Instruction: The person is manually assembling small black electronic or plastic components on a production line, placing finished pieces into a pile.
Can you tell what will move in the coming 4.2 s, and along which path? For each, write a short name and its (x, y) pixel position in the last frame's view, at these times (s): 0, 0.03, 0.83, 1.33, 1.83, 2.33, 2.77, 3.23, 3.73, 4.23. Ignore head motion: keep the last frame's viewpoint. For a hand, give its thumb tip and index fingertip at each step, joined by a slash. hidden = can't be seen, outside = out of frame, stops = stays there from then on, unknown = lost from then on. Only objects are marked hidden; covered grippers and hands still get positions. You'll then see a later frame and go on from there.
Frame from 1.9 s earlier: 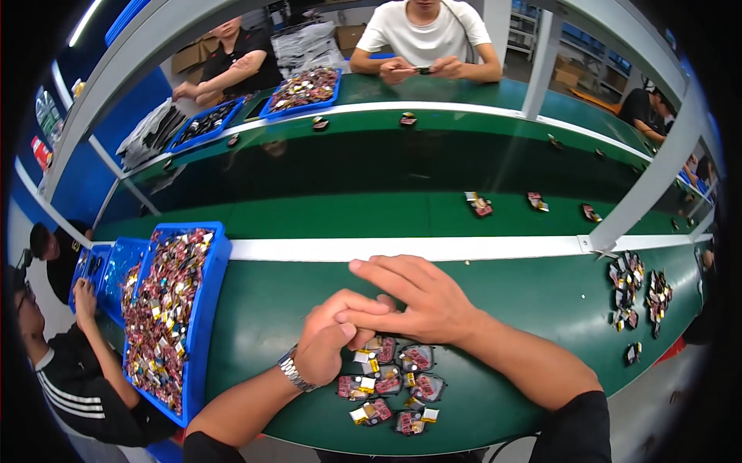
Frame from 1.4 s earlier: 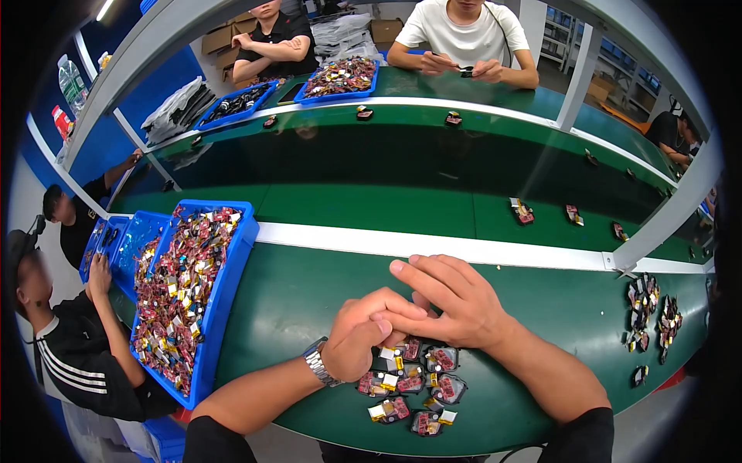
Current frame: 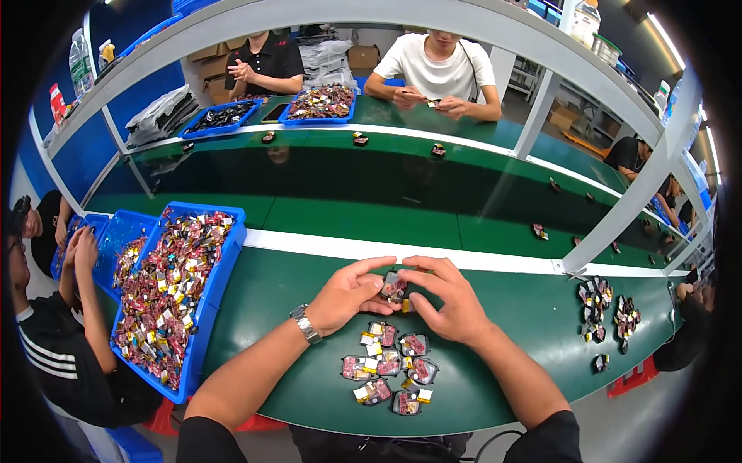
left hand: (382, 282)/(396, 270) (383, 283)/(396, 268) (387, 301)/(396, 278) (384, 302)/(394, 279) (385, 301)/(390, 285) (384, 297)/(391, 280) (377, 292)/(387, 279) (378, 291)/(384, 277) stops
right hand: (408, 305)/(399, 273) (409, 304)/(400, 274) (400, 299)/(400, 293) (400, 303)/(400, 297) (400, 302)/(397, 297) (398, 305)/(397, 300) (394, 301)/(393, 291) stops

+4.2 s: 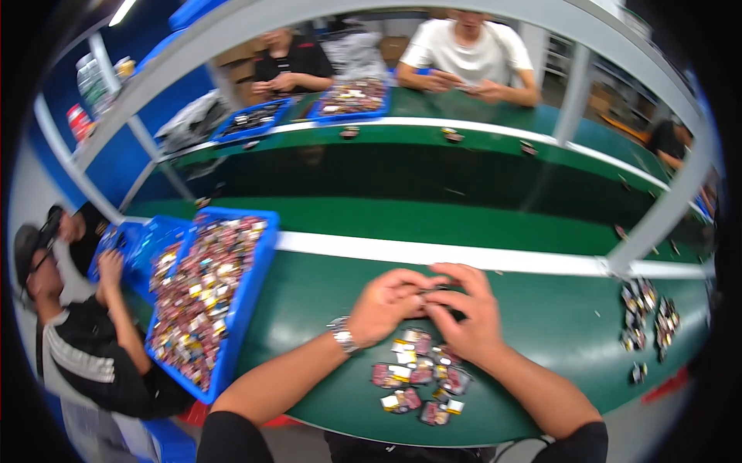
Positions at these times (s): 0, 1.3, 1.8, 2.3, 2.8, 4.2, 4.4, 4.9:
black plastic casing with red circuit board and battery: (429, 295) (441, 291) (439, 291) (437, 296) (440, 294) (437, 291) (428, 276) (488, 206)
left hand: (416, 299)/(425, 285) (443, 292)/(450, 277) (429, 292)/(435, 275) (429, 290)/(432, 278) (431, 298)/(433, 279) (429, 294)/(434, 277) (423, 287)/(425, 268) (424, 280)/(428, 256)
right hand: (433, 309)/(430, 297) (459, 303)/(450, 291) (448, 294)/(451, 284) (444, 291)/(446, 284) (443, 295)/(446, 286) (444, 301)/(442, 289) (429, 306)/(432, 283) (485, 207)/(491, 197)

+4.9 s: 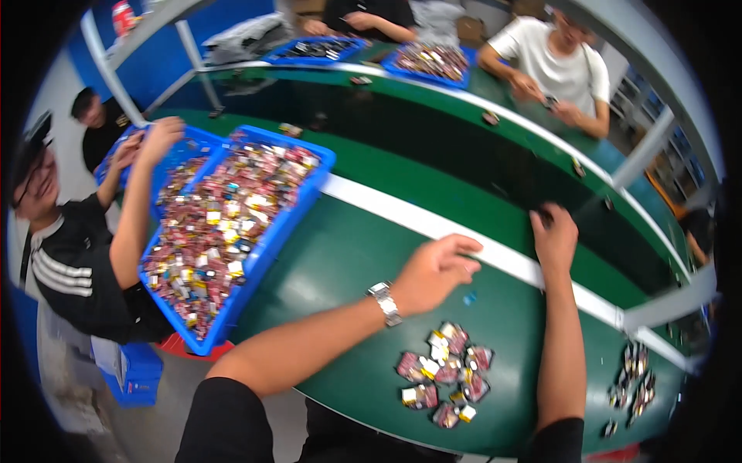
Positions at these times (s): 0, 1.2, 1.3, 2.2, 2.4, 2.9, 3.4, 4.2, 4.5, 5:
black plastic casing with red circuit board and battery: (544, 216) (594, 235) stops
black plastic casing with red circuit board and battery: hidden (329, 118) (330, 120) (431, 164) (483, 251) (488, 259) (499, 250) (502, 245) (500, 245) (496, 252)
left hand: (468, 271)/(477, 246) (329, 133)/(319, 117) (327, 132)/(318, 115) (413, 174)/(423, 154) (441, 263)/(469, 238) (459, 278)/(477, 239) (464, 254)/(477, 240) (468, 264)/(476, 251) (465, 265)/(470, 258) (463, 260)/(467, 252)
right hand: (536, 214)/(543, 207) (496, 250)/(494, 244) (495, 247)/(493, 239) (503, 248)/(502, 237) (510, 237)/(509, 224) (476, 278)/(477, 252) (479, 271)/(485, 261) (481, 266)/(489, 255) (480, 269)/(488, 260) (475, 269)/(476, 260)

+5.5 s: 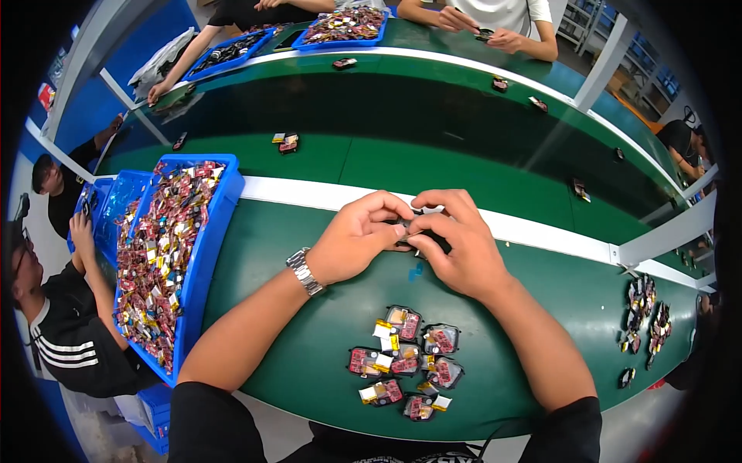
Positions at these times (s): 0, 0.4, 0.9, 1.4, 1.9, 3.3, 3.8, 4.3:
left hand: (398, 233)/(406, 216) (389, 226)/(400, 205) (387, 223)/(398, 205) (384, 224)/(393, 206) (384, 224)/(391, 209) (383, 223)/(388, 206) (380, 228)/(381, 209) (383, 224)/(389, 207)
right hand: (416, 239)/(418, 232) (406, 235)/(407, 224) (404, 236)/(401, 222) stops

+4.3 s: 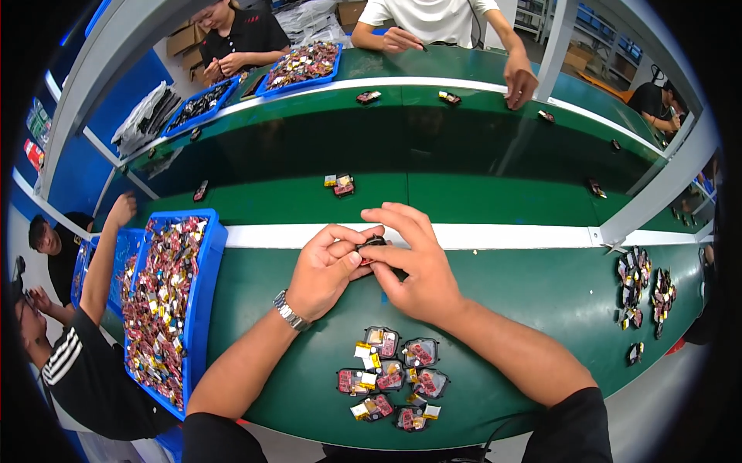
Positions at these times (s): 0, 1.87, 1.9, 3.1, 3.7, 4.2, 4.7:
black plastic casing with red circuit board and battery: (372, 247) (377, 254) (377, 254) (391, 241) (391, 257) (382, 250) (379, 250)
left hand: (358, 255)/(361, 238) (370, 250)/(371, 238) (371, 251)/(371, 238) (346, 224)/(365, 227) (377, 254)/(389, 232) (374, 252)/(380, 233) (373, 252)/(379, 233)
right hand: (377, 265)/(370, 255) (380, 248)/(381, 237) (380, 249)/(381, 237) (405, 251)/(398, 215) (391, 255)/(392, 240) (395, 263)/(387, 244) (394, 260)/(388, 251)

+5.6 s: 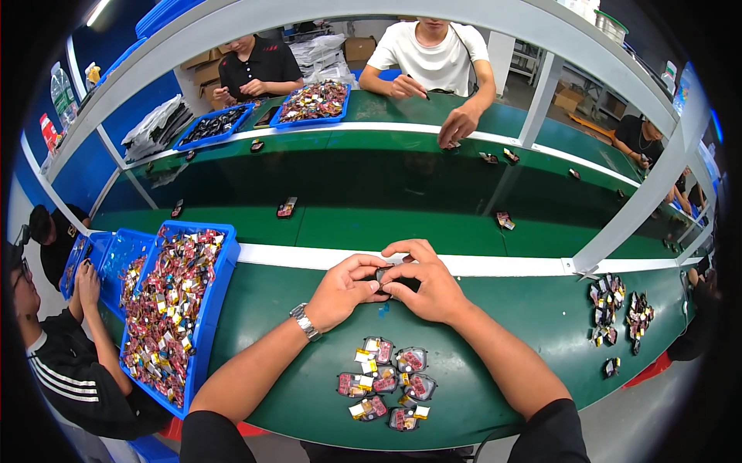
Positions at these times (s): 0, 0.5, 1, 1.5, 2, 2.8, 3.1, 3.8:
left hand: (377, 286)/(384, 263) (374, 285)/(376, 265) (374, 282)/(379, 273) (368, 279)/(376, 266) (366, 278)/(372, 266) stops
right hand: (389, 285)/(387, 278) (388, 285)/(385, 281) (386, 287)/(383, 283) (385, 283)/(381, 277) (382, 284)/(378, 276) stops

